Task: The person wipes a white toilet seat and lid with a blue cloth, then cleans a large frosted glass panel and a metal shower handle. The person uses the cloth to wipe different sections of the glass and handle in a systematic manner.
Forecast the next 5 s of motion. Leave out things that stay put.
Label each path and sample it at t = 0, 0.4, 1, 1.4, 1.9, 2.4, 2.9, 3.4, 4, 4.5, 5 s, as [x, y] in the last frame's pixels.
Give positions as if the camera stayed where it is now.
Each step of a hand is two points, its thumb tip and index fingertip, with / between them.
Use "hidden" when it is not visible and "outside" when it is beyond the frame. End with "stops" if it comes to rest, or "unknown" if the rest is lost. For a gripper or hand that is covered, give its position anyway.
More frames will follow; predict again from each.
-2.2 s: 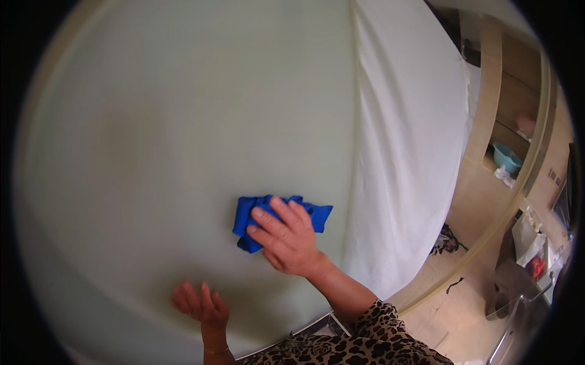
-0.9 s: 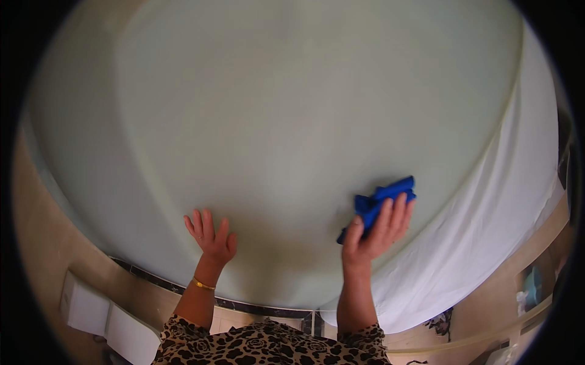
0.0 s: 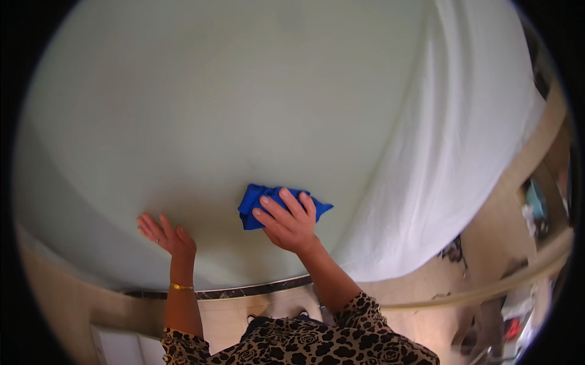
blue cloth: [274, 204] [337, 214] [326, 222] [305, 253] [372, 210] [363, 247] [360, 235] [378, 240] [378, 258] [378, 310] [425, 270]
left hand: [177, 227]/[159, 212] [200, 232]/[182, 217] [239, 228]/[246, 220] [241, 230]/[251, 224] [243, 229]/[254, 225] [299, 223]/[307, 220] [299, 221]/[305, 220] [293, 220]/[300, 220] [299, 229]/[304, 230] [362, 281]/[372, 280] [412, 309]/[432, 300]
right hand: [271, 216]/[260, 205] [327, 220]/[346, 210] [317, 225]/[338, 220] [318, 247]/[322, 250] [352, 214]/[354, 194] [352, 254]/[356, 241] [355, 245]/[355, 232] [365, 255]/[365, 240] [366, 270]/[369, 258] [365, 323]/[366, 317] [429, 287]/[424, 269]

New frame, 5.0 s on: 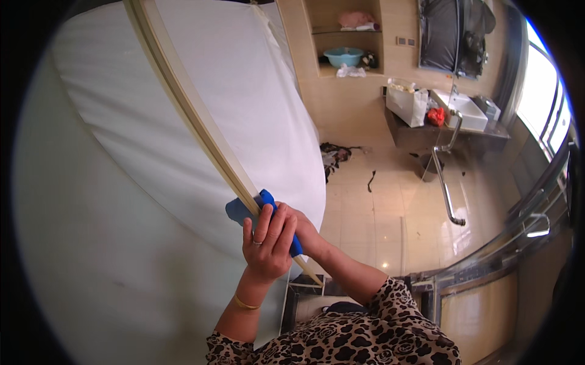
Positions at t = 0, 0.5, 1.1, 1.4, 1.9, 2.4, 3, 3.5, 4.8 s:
blue cloth: [263, 212] [271, 216] [223, 244] [164, 231] [122, 237] [116, 233] [169, 256] [191, 273] [209, 269]
left hand: [285, 236]/[290, 216] [286, 237]/[290, 220] [293, 208]/[284, 198] [274, 206]/[262, 200] [238, 242]/[221, 233] [236, 270]/[223, 263] [236, 255]/[227, 248] [231, 265]/[221, 260] [264, 269]/[256, 262]
right hand: [279, 214]/[264, 212] [272, 215]/[260, 215] [245, 253]/[216, 239] [182, 241]/[157, 219] [155, 247]/[138, 237] [145, 242]/[125, 231] [194, 260]/[184, 260] [213, 276]/[204, 277] [224, 270]/[202, 267]

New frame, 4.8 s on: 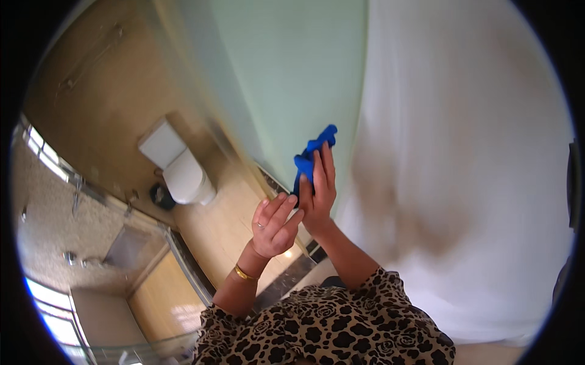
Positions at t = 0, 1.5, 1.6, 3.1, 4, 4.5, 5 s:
blue cloth: [311, 159] [276, 190] [278, 199] outside outside outside outside
left hand: [292, 217]/[299, 212] [350, 256]/[349, 249] [349, 262]/[347, 254] outside outside outside outside
right hand: [308, 175]/[313, 152] [281, 196]/[270, 202] [286, 206]/[276, 211] outside outside outside outside

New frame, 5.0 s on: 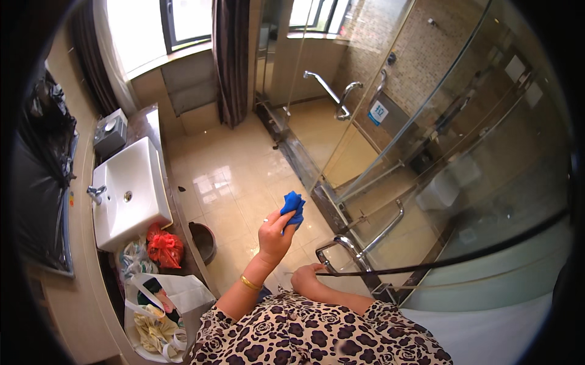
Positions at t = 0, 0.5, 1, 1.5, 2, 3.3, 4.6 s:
blue cloth: [292, 208] [346, 213] [363, 202] [441, 228] [453, 238] [488, 291] [484, 237]
clear glass door with chrome handle: [388, 224] [402, 247] [425, 213] [443, 203] [451, 215] [478, 225] [482, 228]
left hand: [296, 223]/[294, 214] [336, 218]/[342, 214] [349, 200]/[364, 199] [426, 188]/[441, 187] [440, 205]/[453, 206] [463, 211]/[466, 212] [471, 223]/[475, 227]
right hand: [302, 282]/[305, 278] [323, 300]/[332, 297] [350, 211]/[357, 203] [447, 241]/[455, 245] [460, 246]/[462, 250] [486, 281]/[487, 284] [486, 240]/[488, 244]

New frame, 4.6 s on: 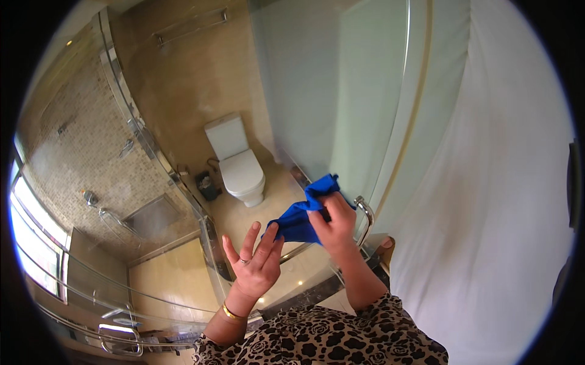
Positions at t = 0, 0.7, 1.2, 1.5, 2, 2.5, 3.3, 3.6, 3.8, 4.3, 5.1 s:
blue cloth: [303, 215] [308, 212] [285, 215] [315, 188] [340, 176] [368, 165] [271, 217] [263, 219] [229, 203] [179, 241] [204, 270]
left hand: [270, 247]/[278, 240] [252, 264]/[260, 256] [248, 267]/[255, 260] [288, 237]/[294, 218] [294, 237]/[301, 221] [233, 269]/[234, 262] [221, 275]/[226, 263] [210, 289]/[213, 279] [204, 295]/[205, 283] [197, 306]/[198, 301] [199, 316]/[199, 314]
right hand: [312, 209]/[319, 203] [287, 234]/[289, 217] [260, 244]/[257, 228] [301, 215]/[298, 196] [325, 197]/[319, 179] [351, 174]/[358, 156] [261, 234]/[253, 221] [254, 238]/[244, 232] [219, 226]/[210, 210] [178, 264]/[168, 260] [200, 282]/[188, 278]

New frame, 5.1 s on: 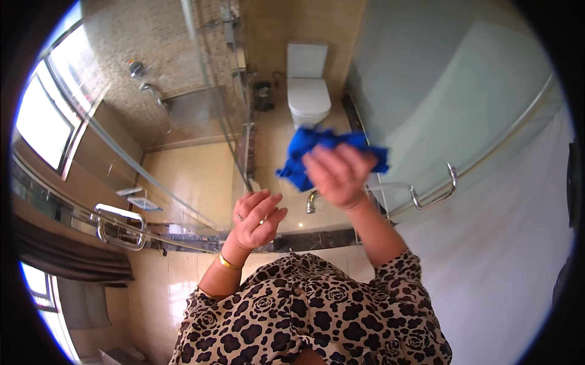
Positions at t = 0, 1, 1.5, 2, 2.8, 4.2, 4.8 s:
blue cloth: [329, 157] [368, 204] [369, 208] [446, 188] [403, 211] [327, 156] [249, 116]
left hand: [275, 211]/[281, 208] [319, 218]/[326, 216] [343, 221]/[350, 221] [358, 224]/[367, 225] [364, 240]/[375, 238] [287, 260]/[296, 254] [264, 244]/[272, 236]
right hand: [309, 170]/[305, 160] [361, 209]/[364, 203] [383, 204]/[385, 204] [443, 195]/[455, 190] [400, 212]/[411, 211] [299, 173]/[307, 151] [245, 129]/[230, 108]

